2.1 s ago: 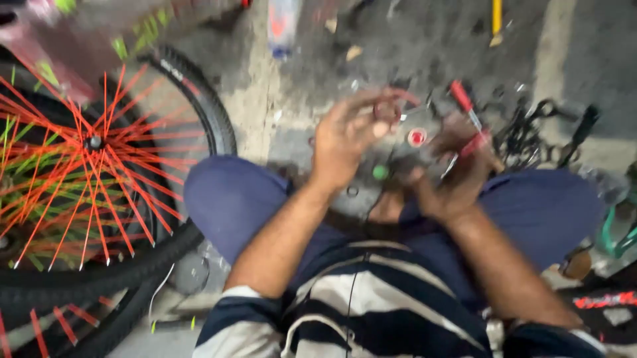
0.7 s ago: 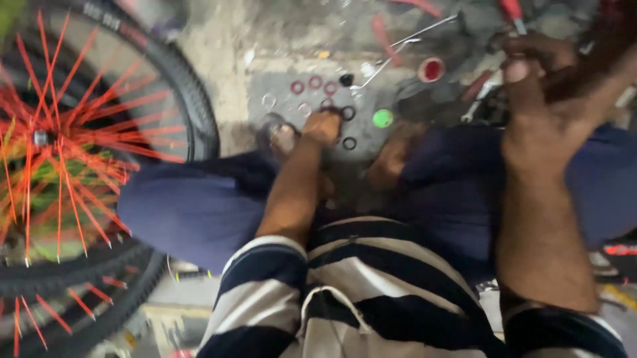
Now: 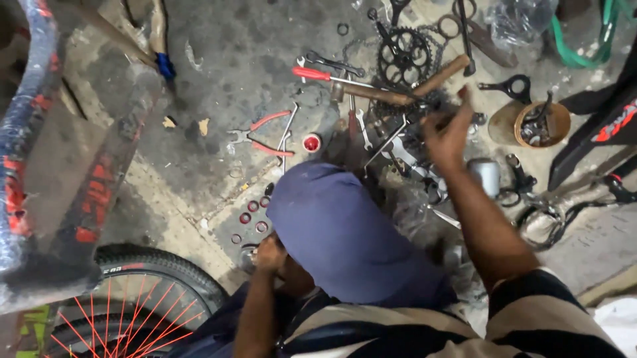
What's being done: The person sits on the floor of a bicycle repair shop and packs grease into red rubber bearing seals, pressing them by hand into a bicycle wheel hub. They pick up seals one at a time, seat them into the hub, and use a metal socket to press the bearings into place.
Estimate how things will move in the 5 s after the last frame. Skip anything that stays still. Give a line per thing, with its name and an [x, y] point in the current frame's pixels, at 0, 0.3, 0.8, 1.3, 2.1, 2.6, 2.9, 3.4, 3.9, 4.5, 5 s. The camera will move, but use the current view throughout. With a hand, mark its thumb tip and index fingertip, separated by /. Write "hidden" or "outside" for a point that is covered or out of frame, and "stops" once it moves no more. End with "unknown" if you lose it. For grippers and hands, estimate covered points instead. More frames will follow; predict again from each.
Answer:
red-handled screwdriver: [331, 79] [331, 79] [331, 79] [337, 57] [326, 61] stops
wooden-handled hammer: [370, 93] [370, 93] [370, 93] [377, 60] [384, 64] stops
left hand: [299, 234]/[288, 218] [293, 230]/[275, 216] [307, 226]/[295, 211] [303, 223]/[294, 217] [306, 220]/[291, 203] [309, 221]/[298, 210] [304, 223]/[293, 207] [299, 226]/[292, 209] [291, 218]/[272, 203] [291, 213]/[277, 199] [298, 167]/[291, 150]
right hand: [429, 113]/[472, 77] [401, 82]/[439, 33] [355, 107]/[346, 78] [378, 80]/[380, 39] [425, 111]/[477, 82] [411, 111]/[462, 77] [426, 132]/[479, 101] [416, 130]/[413, 86] [402, 102]/[394, 53] [413, 86]/[407, 36] [441, 39]/outside

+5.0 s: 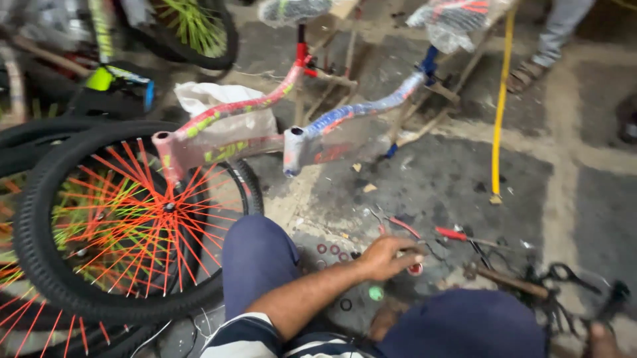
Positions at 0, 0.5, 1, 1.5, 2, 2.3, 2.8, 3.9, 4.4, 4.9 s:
greased bearing ring: hidden [388, 235] [344, 214] [350, 221] [351, 225] [350, 224] [351, 225] [353, 229] [351, 227] [349, 223]
left hand: [417, 261]/[422, 250] [379, 234]/[395, 236] [335, 218]/[343, 206] [347, 227]/[353, 207] [343, 228]/[351, 212] [343, 230]/[352, 212] [345, 232]/[352, 211] [345, 235]/[356, 213] [341, 232]/[354, 213] [335, 224]/[351, 209]
right hand: [577, 302]/outside [396, 246]/[472, 209] [349, 267]/[400, 215] [337, 253]/[365, 220] [341, 263]/[366, 230] [348, 273]/[389, 225] [342, 279]/[386, 231] [358, 258]/[373, 227] [359, 279]/[396, 237] [357, 267]/[398, 221]

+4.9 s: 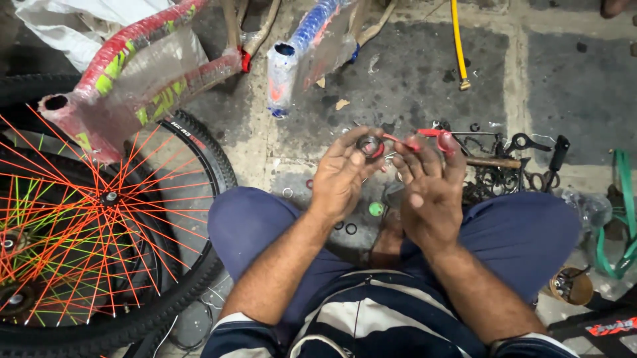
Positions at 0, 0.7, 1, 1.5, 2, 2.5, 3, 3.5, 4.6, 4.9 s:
greased bearing ring: [370, 147] [379, 151] [378, 152] [380, 151] [385, 162] [383, 158] [386, 162] [381, 159] [384, 160] [386, 160]
left hand: [357, 154]/[365, 131] [376, 163]/[375, 133] [375, 165]/[374, 135] [375, 164]/[375, 134] [375, 167]/[383, 141] [373, 167]/[377, 140] [381, 178]/[378, 143] [375, 171]/[378, 142] [380, 176]/[383, 145] [383, 175]/[383, 144]
right hand: [414, 196]/[446, 132] [397, 209]/[428, 138] [374, 201]/[418, 159] [393, 200]/[439, 147] [393, 180]/[446, 120] [390, 190]/[446, 151] [401, 183]/[442, 126] [381, 198]/[433, 169] [380, 202]/[426, 170] [392, 205]/[409, 154]

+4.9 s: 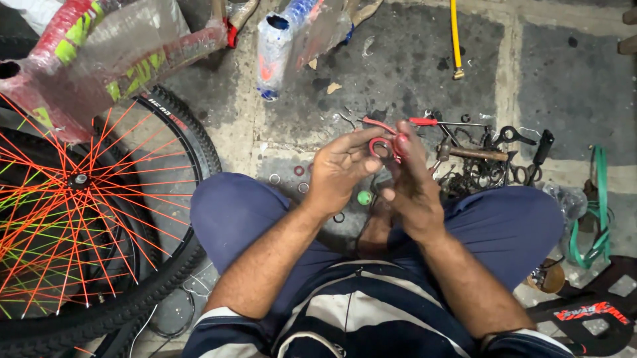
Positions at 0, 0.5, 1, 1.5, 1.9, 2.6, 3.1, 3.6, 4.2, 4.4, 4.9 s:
right hand: [384, 196]/[405, 143] [387, 196]/[421, 144] [393, 177]/[446, 127] [375, 190]/[406, 137] [393, 201]/[405, 150] [387, 205]/[439, 160] [377, 181]/[403, 153] [378, 174]/[391, 142] [409, 176]/[401, 162] [402, 185]/[413, 156] [368, 203]/[409, 162]

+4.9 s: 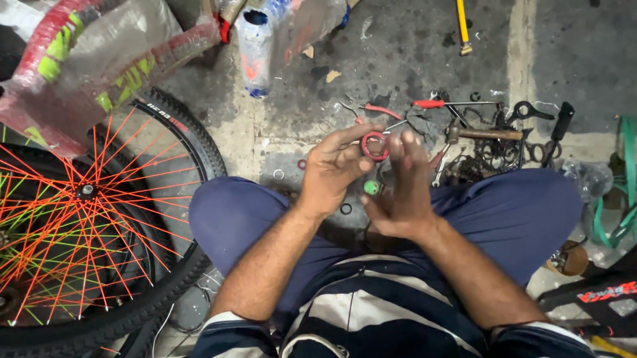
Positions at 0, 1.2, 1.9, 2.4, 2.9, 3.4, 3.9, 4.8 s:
greased bearing ring: [374, 146] [365, 136] [365, 138] [368, 138] stops
left hand: [368, 162]/[367, 127] [356, 146]/[360, 115] [363, 155]/[359, 122] [366, 153]/[363, 122] [370, 155]/[368, 123] [364, 154]/[365, 115] [366, 155]/[367, 118] [363, 147]/[370, 118]
right hand: [370, 196]/[408, 152] [386, 194]/[435, 148] [371, 183]/[385, 151] [370, 186]/[402, 145] [389, 200]/[389, 127] [404, 202]/[386, 138] [378, 200]/[385, 142] [397, 176]/[390, 155]

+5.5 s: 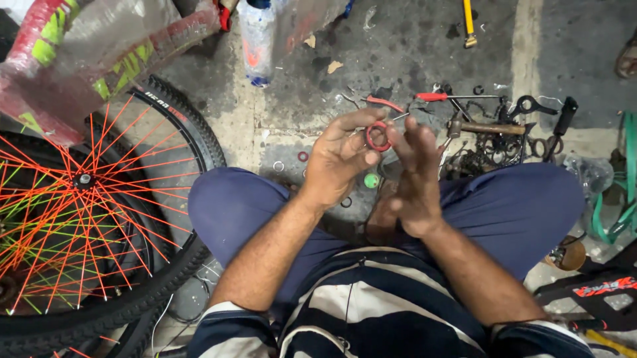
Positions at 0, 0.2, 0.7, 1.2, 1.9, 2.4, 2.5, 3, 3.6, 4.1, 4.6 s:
greased bearing ring: [378, 136] [373, 134] [346, 124] [346, 166] [364, 164] stops
left hand: [374, 156]/[369, 119] [374, 155]/[367, 121] [351, 136]/[341, 108] [348, 178]/[356, 163] [319, 143]/[313, 138] [333, 173]/[323, 156] [342, 189]/[353, 175] [334, 214]/[339, 199] [337, 214]/[339, 194] [336, 211]/[336, 188] [341, 202]/[342, 177]
right hand: [396, 209]/[429, 136] [407, 205]/[434, 134] [459, 147]/[524, 90] [454, 133]/[511, 88] [478, 157]/[530, 116] [577, 198]/outside [542, 213]/[599, 218] [430, 225]/[453, 212] [453, 153]/[480, 129] [437, 151]/[475, 129] [443, 145]/[469, 123]

